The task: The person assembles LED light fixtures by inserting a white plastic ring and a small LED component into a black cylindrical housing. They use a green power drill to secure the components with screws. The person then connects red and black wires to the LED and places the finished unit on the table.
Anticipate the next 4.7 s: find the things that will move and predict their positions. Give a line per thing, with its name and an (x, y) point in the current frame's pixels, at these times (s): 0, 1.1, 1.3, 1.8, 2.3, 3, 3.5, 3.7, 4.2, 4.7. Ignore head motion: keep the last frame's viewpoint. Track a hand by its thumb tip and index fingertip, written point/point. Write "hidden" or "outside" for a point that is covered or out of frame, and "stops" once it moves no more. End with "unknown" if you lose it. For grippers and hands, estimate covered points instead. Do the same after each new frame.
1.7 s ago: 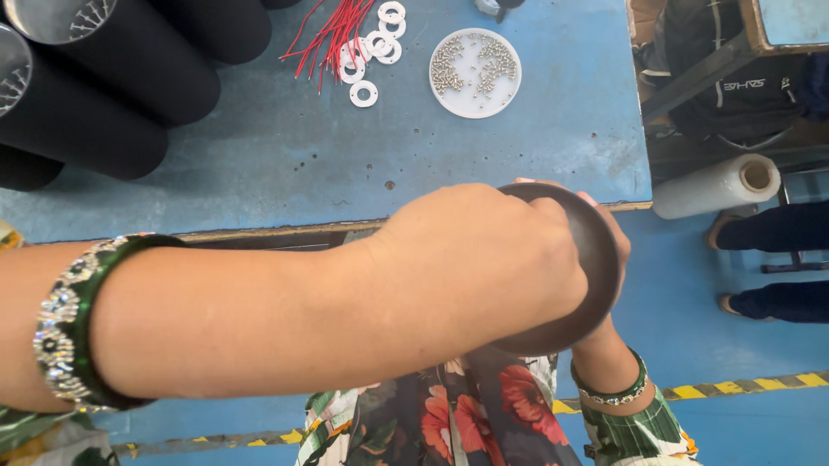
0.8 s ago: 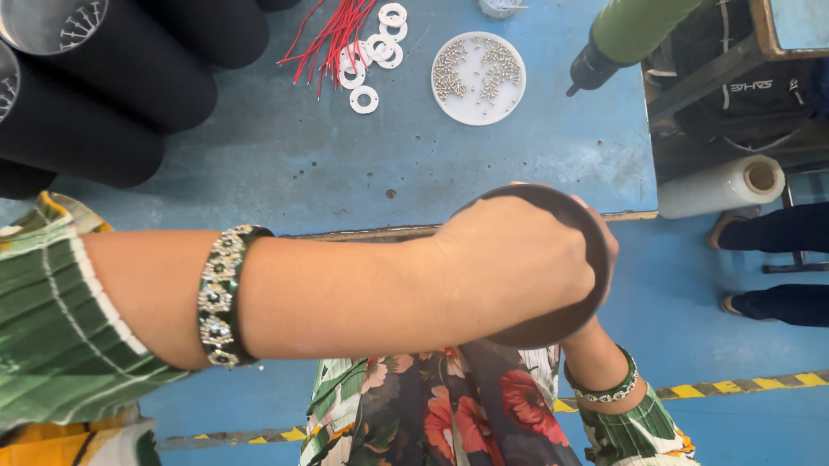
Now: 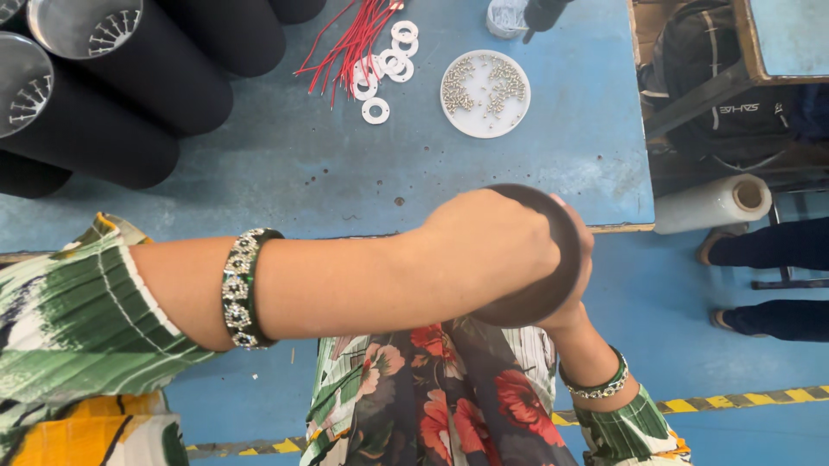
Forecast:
black cylindrical housing: (516, 256) (503, 222) (503, 226) (504, 226) (502, 222) (491, 233) (491, 235) (492, 247) stops
white plastic ring: (391, 62) (406, 49) (412, 62) (419, 90) (426, 121) (446, 171) (465, 218) (474, 241) stops
white plastic ring: (400, 69) (411, 51) (420, 64) stops
left hand: (498, 274)/(507, 262) (404, 67)/(401, 48) (412, 66)/(408, 56) (407, 136)/(414, 114) (425, 137)/(430, 108) (470, 241)/(477, 226) (473, 247)/(480, 230) (467, 297)/(461, 252) (455, 329)/(452, 254) (445, 308)/(455, 251)
right hand: (484, 294)/(559, 214) (470, 277)/(507, 207) (470, 279)/(506, 210) (469, 281)/(500, 215) (470, 280)/(506, 211) (449, 288)/(475, 223) (447, 287)/(470, 222) (442, 281)/(465, 217) (448, 275)/(474, 210) (452, 273)/(480, 209)

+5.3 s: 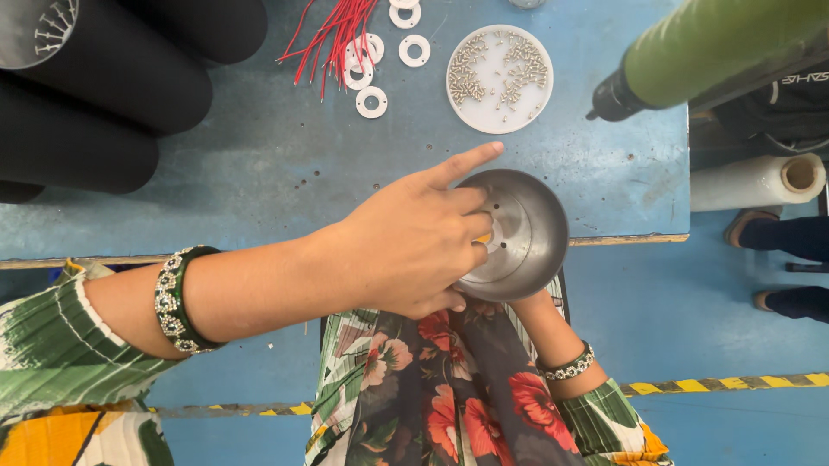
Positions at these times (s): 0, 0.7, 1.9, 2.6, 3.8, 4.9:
black cylindrical housing: (509, 236) (501, 232) (516, 198) (516, 198) (525, 216) (524, 210)
green power drill: (712, 47) (712, 47) hidden outside (740, 160) (716, 109)
white plastic ring: (484, 238) (485, 232) (499, 202) (499, 202) (510, 222) hidden
left hand: (446, 299)/(450, 246) (474, 188)/(478, 141) (520, 77)/(528, 58) (519, 77)/(527, 56) (483, 294)/(471, 248) (473, 240)/(472, 236)

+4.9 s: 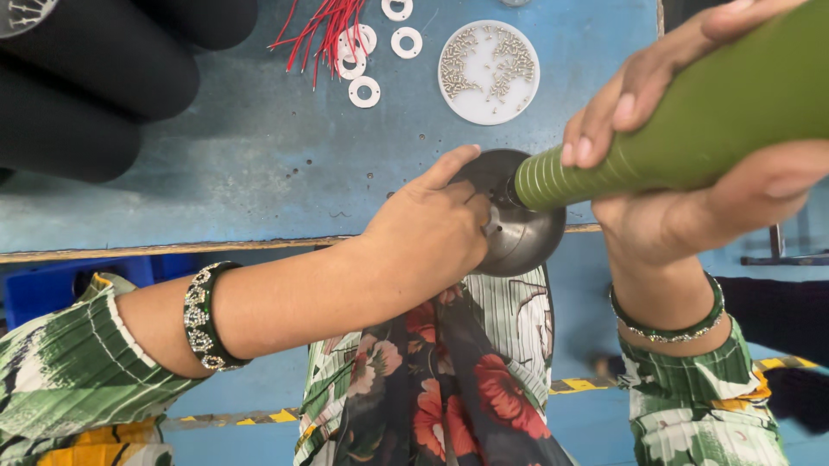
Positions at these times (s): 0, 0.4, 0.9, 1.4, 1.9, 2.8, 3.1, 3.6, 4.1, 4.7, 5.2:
black cylindrical housing: (505, 214) (502, 211) (510, 205) (500, 205) (493, 199) (493, 199) (493, 199) (493, 199) (493, 199) (493, 199) (485, 201)
green power drill: (700, 123) (681, 111) (661, 83) (725, 91) outside (795, 239) (800, 243) (811, 190) (745, 139) (743, 145) (741, 211)
small silver screw: hidden hidden hidden hidden hidden hidden hidden (461, 126) (480, 169) (483, 175) (482, 217)
left hand: (456, 243)/(455, 239) (456, 240)/(452, 233) (460, 241)/(452, 245) (458, 258)/(453, 242) (464, 91)/(458, 82) (466, 72)/(467, 60) (464, 53)/(464, 43) (446, 125)/(458, 117) (464, 169)/(478, 160) (471, 176)/(484, 164) (462, 274)/(477, 194)
right hand: (802, 201)/(704, 43) (766, 172)/(649, 38) (696, 154)/(595, 41) outside/(762, 14) outside (789, 290)/(741, 218) (774, 299)/(729, 225) outside outside outside outside

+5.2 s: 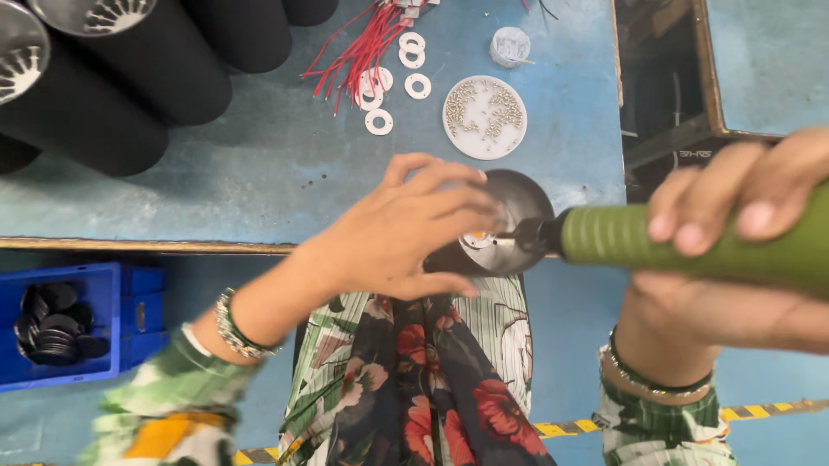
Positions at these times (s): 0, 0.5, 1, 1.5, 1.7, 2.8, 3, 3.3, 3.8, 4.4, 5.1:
black cylindrical housing: (495, 225) (515, 265) (529, 274) (528, 274) (531, 275) (505, 249) (505, 249) (508, 252) (509, 267) (509, 242) (499, 217)
green power drill: (712, 241) (684, 333) (662, 323) (627, 284) (625, 291) (669, 228) (666, 226) (658, 229) (625, 215) (645, 184) outside
white plastic ring: (478, 237) hidden hidden hidden hidden (481, 255) (481, 255) (482, 257) (484, 266) (488, 248) (488, 230)
left hand: (473, 288)/(492, 217) (434, 276)/(453, 268) (455, 286)/(465, 286) (469, 286)/(472, 289) (472, 286)/(474, 288) (467, 309)/(509, 220) (472, 312)/(508, 216) (473, 311)/(509, 218) (490, 326)/(506, 201) (490, 303)/(501, 187) (506, 273)/(501, 168)
right hand: outside/(789, 194) outside/(785, 323) outside/(705, 350) (780, 367)/(686, 260) (764, 378)/(655, 275) (764, 285)/(673, 176) (773, 292)/(671, 176) (773, 287)/(668, 191) (764, 271)/(624, 192) (756, 230)/(632, 153) outside/(799, 259)

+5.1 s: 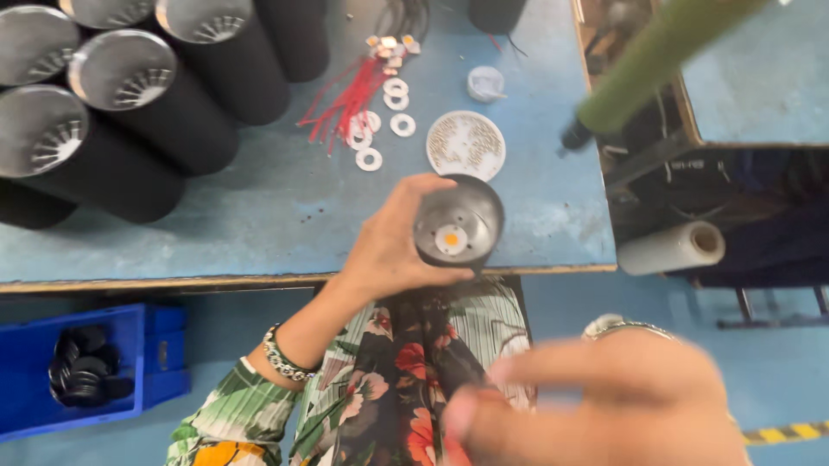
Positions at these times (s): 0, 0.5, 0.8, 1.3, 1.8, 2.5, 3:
black cylindrical housing: (457, 227) (464, 225) (448, 227) (312, 89) outside hidden hidden
black cylindrical housing: (294, 32) (294, 32) (294, 32) (294, 32) (294, 32) (294, 32) outside
white plastic ring: (451, 239) (457, 239) (447, 238) (311, 92) hidden hidden hidden
left hand: (468, 277)/(450, 182) (471, 276)/(455, 186) (455, 270)/(436, 187) (338, 126)/(268, 33) outside outside outside
right hand: (791, 298)/(696, 231) (790, 398)/(721, 345) (696, 418)/(650, 392) (570, 184)/(571, 164) (512, 207)/(512, 206) (502, 221)/(506, 217) (525, 207)/(523, 211)

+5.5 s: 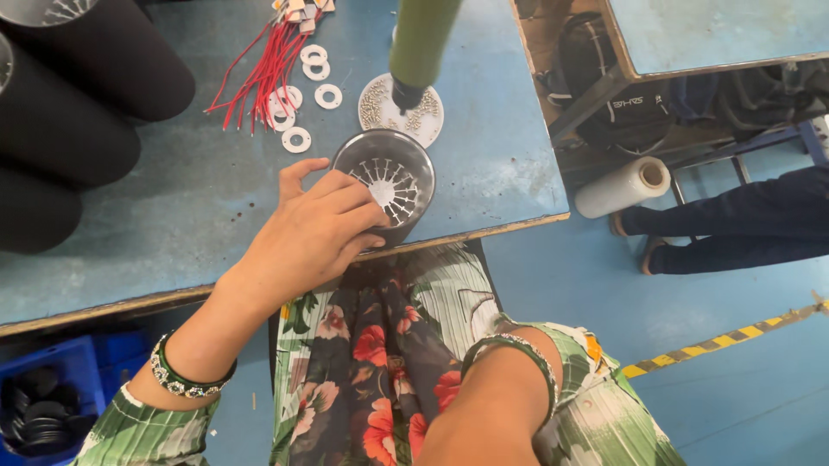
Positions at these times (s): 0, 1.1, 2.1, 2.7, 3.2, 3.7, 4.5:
black cylindrical housing: (381, 192) (344, 230) (417, 221) (413, 210) (422, 193) stops
LED chip with red and black wires: hidden hidden (311, 35) outside (379, 260) (399, 254) (357, 243)
left hand: (381, 246)/(380, 225) (260, 202)/(322, 185) (316, 36)/(301, 28) outside (359, 274)/(371, 252) (385, 266)/(388, 249) (355, 246)/(352, 237)
right hand: outside (389, 328)/(462, 228) (474, 239)/(477, 185) (471, 230)/(462, 170) (564, 181)/(538, 159) (444, 90)/(455, 57) (451, 58)/(452, 56)

